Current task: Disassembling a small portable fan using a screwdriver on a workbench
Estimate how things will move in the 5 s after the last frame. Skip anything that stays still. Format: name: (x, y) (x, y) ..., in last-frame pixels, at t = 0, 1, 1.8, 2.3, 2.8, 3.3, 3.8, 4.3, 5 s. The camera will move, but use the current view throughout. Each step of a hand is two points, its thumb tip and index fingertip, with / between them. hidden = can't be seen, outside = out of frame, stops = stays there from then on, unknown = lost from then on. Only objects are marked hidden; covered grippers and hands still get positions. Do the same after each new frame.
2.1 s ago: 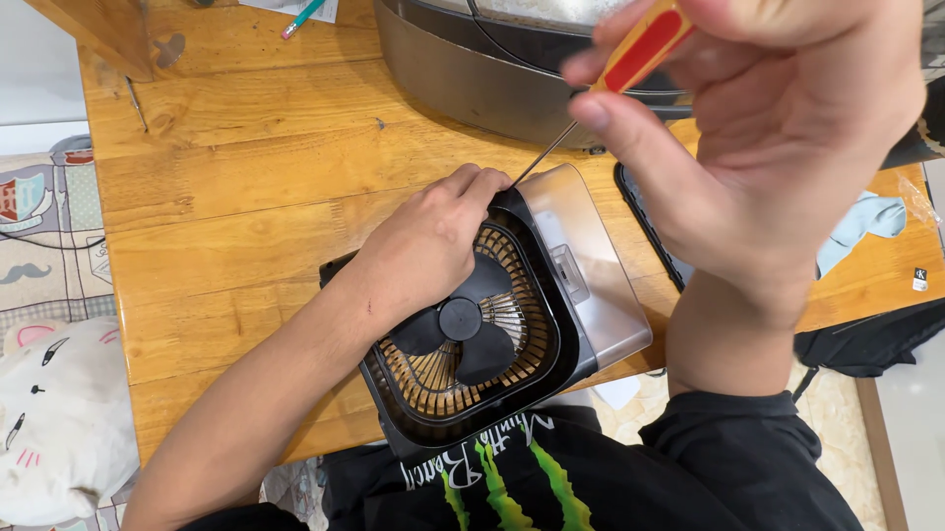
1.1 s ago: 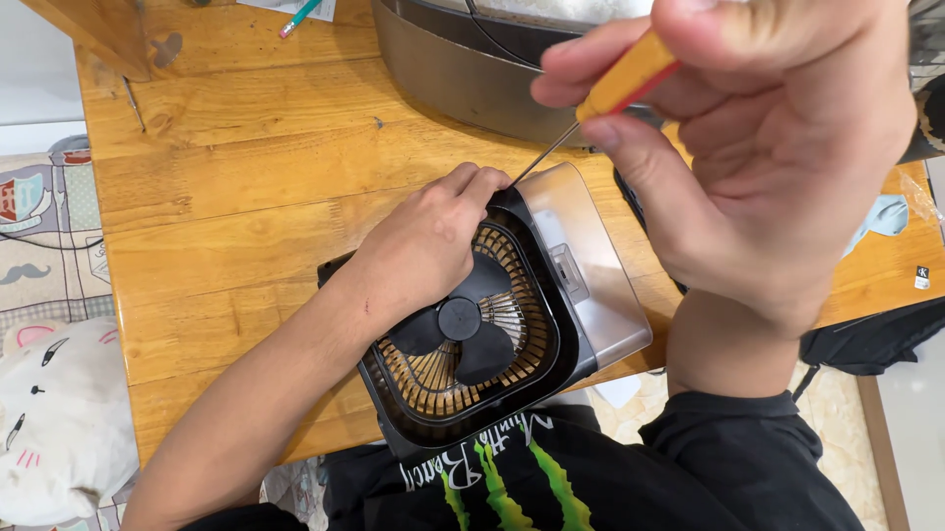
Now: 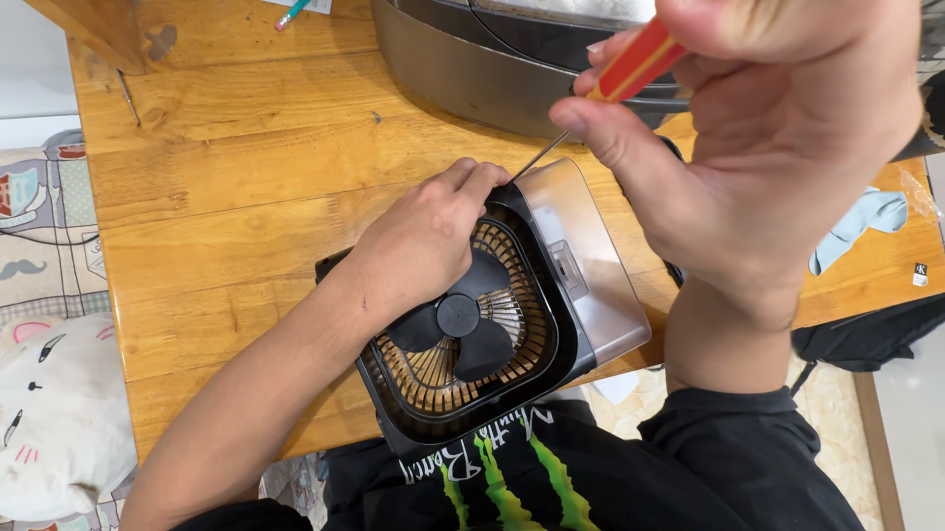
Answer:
right hand: (553, 100)/(699, 21) (560, 107)/(690, 16) (555, 109)/(702, 9) (558, 107)/(695, 31) (570, 106)/(701, 25) (569, 109)/(702, 31) (556, 104)/(691, 39) (593, 103)/(703, 31) (540, 120)/(672, 37)

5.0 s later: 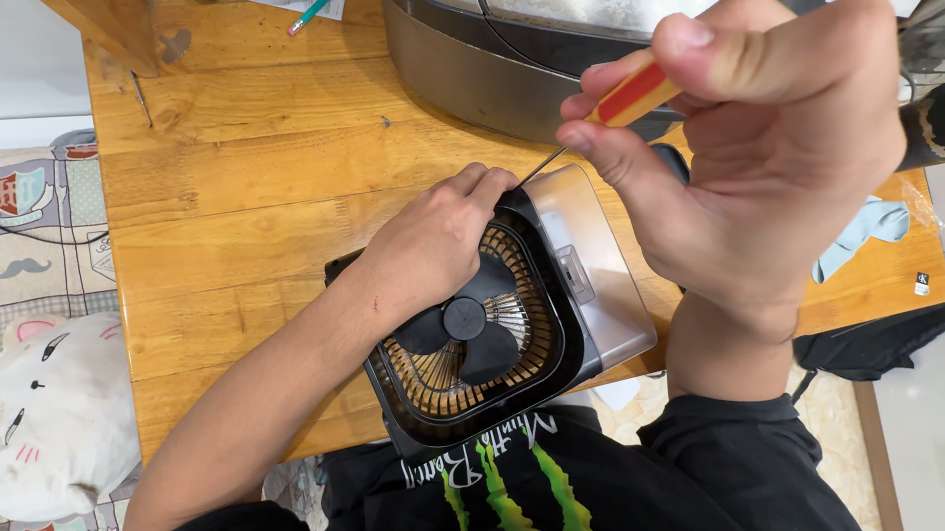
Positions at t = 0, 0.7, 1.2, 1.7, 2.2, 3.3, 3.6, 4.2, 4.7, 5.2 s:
small black portable fan with translucent tank: (490, 311) (493, 313) (512, 320) (521, 307) stops
long screwdriver with red and yellow handle: (589, 122) (612, 116) (691, 156) (676, 114) (663, 108) (611, 127) (611, 132) (610, 139) stops
left hand: (450, 236)/(511, 194) (418, 238)/(484, 192) (451, 224)/(450, 222) (474, 215)/(496, 207) (459, 233)/(498, 208) (468, 233)/(505, 201) stops
right hand: (554, 126)/(687, 48) (570, 102)/(716, 41) (655, 144)/(789, 83) (650, 87)/(801, 10) (627, 81)/outside (613, 113)/(714, 25) (597, 135)/(728, 45) (605, 133)/(732, 61) (590, 133)/(711, 49) (596, 139)/(718, 49)

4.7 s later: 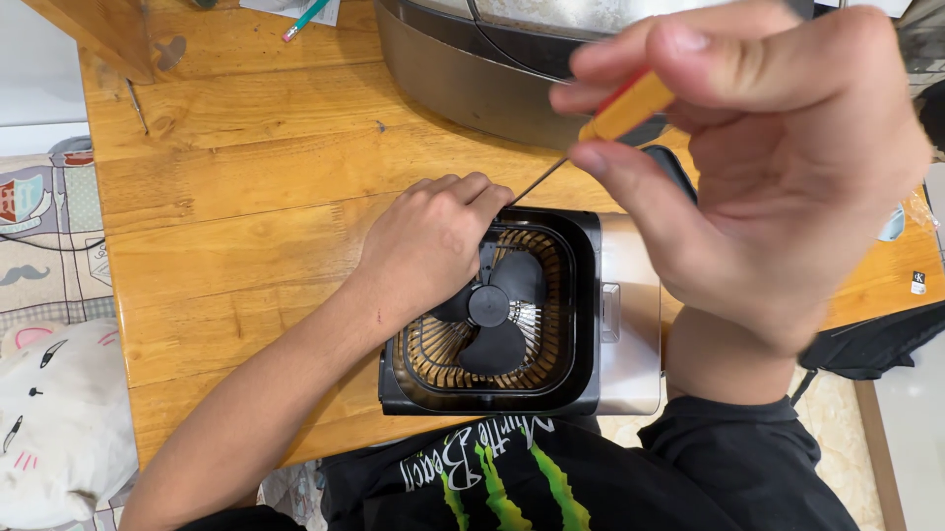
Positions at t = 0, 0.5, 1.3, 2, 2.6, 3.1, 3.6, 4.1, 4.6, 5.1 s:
left hand: (463, 235)/(499, 205) (465, 239)/(502, 206) (464, 238)/(499, 206) (463, 236)/(499, 206) (465, 234)/(500, 205) (464, 235)/(500, 205) (464, 234)/(500, 205) (466, 235)/(501, 203) (462, 234)/(496, 205) (547, 188)/(526, 192)
right hand: (576, 137)/(691, 55) (583, 143)/(697, 55) (543, 130)/(681, 40) (554, 137)/(695, 63) (535, 137)/(663, 60) (547, 128)/(676, 45) (534, 129)/(657, 42) (534, 128)/(664, 34) (533, 127)/(655, 45) (529, 126)/(656, 56)

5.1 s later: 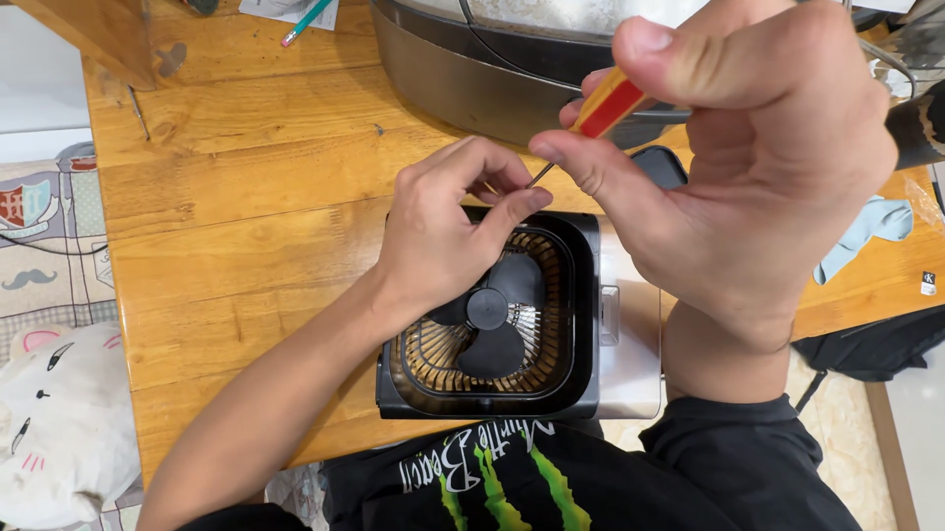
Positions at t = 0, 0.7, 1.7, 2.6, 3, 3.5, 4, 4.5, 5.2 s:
long screwdriver with red and yellow handle: (571, 136) (598, 141) (669, 95) (470, 123) (405, 88) (391, 97) (388, 102) (386, 92) (385, 85)
left hand: (543, 189)/(522, 193) (540, 191)/(539, 186) (441, 142)/(465, 155) (423, 210)/(418, 204) (413, 180)/(410, 185) (406, 179)/(413, 192) (417, 186)/(399, 184) (397, 180)/(413, 193) (402, 174)/(406, 189)
right hand: (521, 127)/(647, 54) (624, 135)/(691, 68) (671, 102)/(744, 40) (501, 115)/(538, 22) (434, 164)/(508, 5) (424, 177)/(407, 180) (416, 207)/(375, 164) (414, 217)/(373, 152) (412, 227)/(373, 143)

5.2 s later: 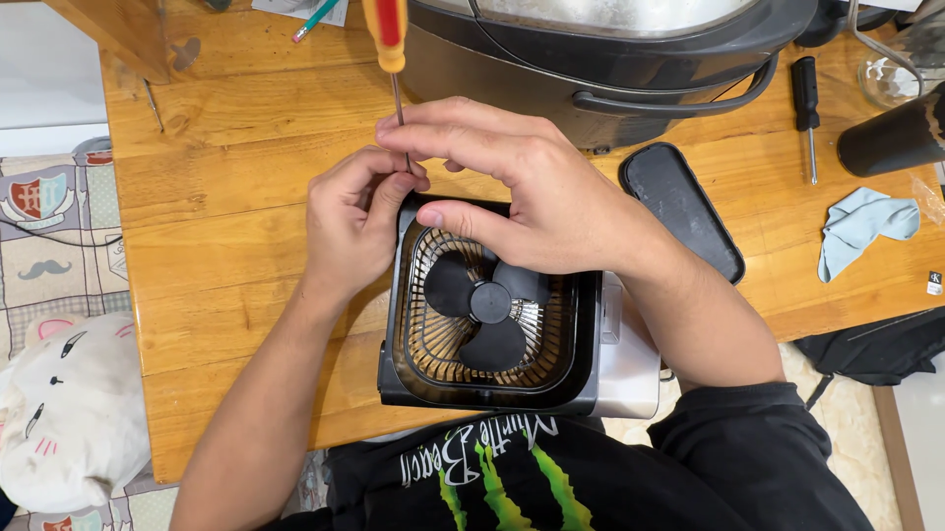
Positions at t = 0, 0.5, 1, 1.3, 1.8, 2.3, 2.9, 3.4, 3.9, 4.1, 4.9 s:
small black portable fan with translucent tank: (520, 305) (516, 304) (517, 299) (518, 296) (518, 282) (513, 267) (513, 285) (498, 346) (508, 351) (506, 351) (480, 357)
long screwdriver with red and yellow handle: (394, 80) (388, 91) (388, 91) (387, 85) (384, 93) (394, 80) (416, 23) outside (785, 211) (788, 210) (787, 222)
black oblong plastic lid: (682, 211) (682, 211) (682, 211) (682, 211) (682, 211) (682, 211) (682, 211) (682, 211) (682, 211) (682, 211) (676, 249)
left hand: (409, 168)/(413, 183) (426, 181)/(402, 179) (417, 172)/(418, 188) (405, 171)/(422, 195) (417, 175)/(418, 182) (406, 172)/(420, 179) (427, 206)/(422, 169) (380, 304)/(397, 258) (432, 296)/(439, 259) (433, 295)/(443, 260) (413, 314)/(422, 252)
right hand: (418, 218)/(382, 135) (417, 226)/(378, 147) (418, 230)/(377, 147) (419, 228)/(378, 145) (419, 237)/(377, 151) (420, 223)/(376, 132) (437, 179)/(396, 111) (916, 121)/(926, 132) (789, 231)/(785, 225) (793, 224)/(784, 216) (661, 311)/(724, 249)

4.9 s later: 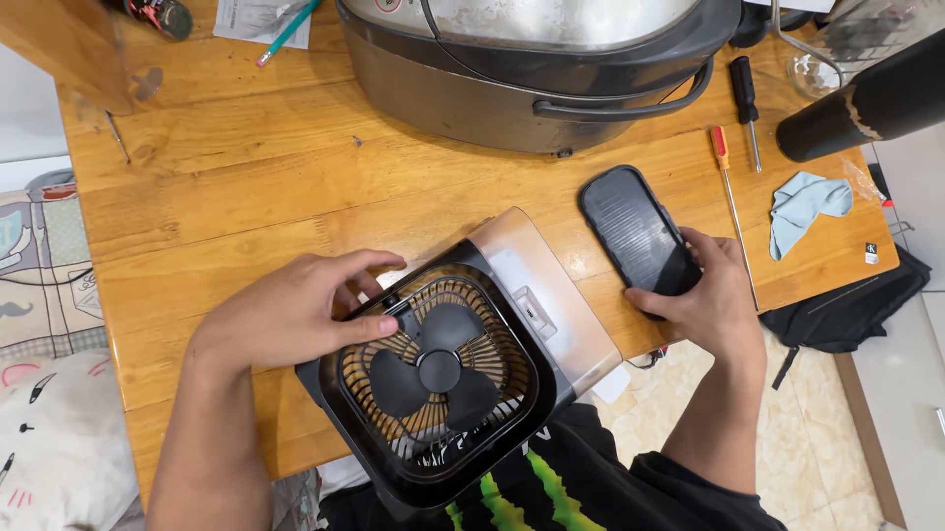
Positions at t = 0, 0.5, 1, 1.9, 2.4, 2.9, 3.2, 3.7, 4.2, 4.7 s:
small black portable fan with translucent tank: (464, 358) (463, 359) (463, 359) (456, 354) (457, 354) (457, 353) (471, 355) (471, 376) (503, 382) (505, 387)
black oblong plastic lid: (639, 240) (584, 258) (568, 265) (560, 265) (559, 266) (556, 263) (557, 245) (505, 243) (514, 252) (514, 260)
left hand: (396, 324)/(399, 264) (401, 319)/(404, 262) (405, 313)/(412, 260) (392, 302)/(412, 264) (395, 308)/(414, 260) (397, 305)/(418, 259) (426, 301)/(439, 251) (450, 321)/(444, 208) (464, 330)/(443, 246) (461, 336)/(438, 262)
right hand: (631, 299)/(683, 237) (631, 257)/(614, 244) (600, 294)/(570, 256) (584, 294)/(559, 251) (585, 295)/(563, 256) (578, 299)/(559, 256) (589, 275)/(559, 244) (575, 251)/(570, 268) (543, 340)/(589, 258) (543, 348)/(585, 270)

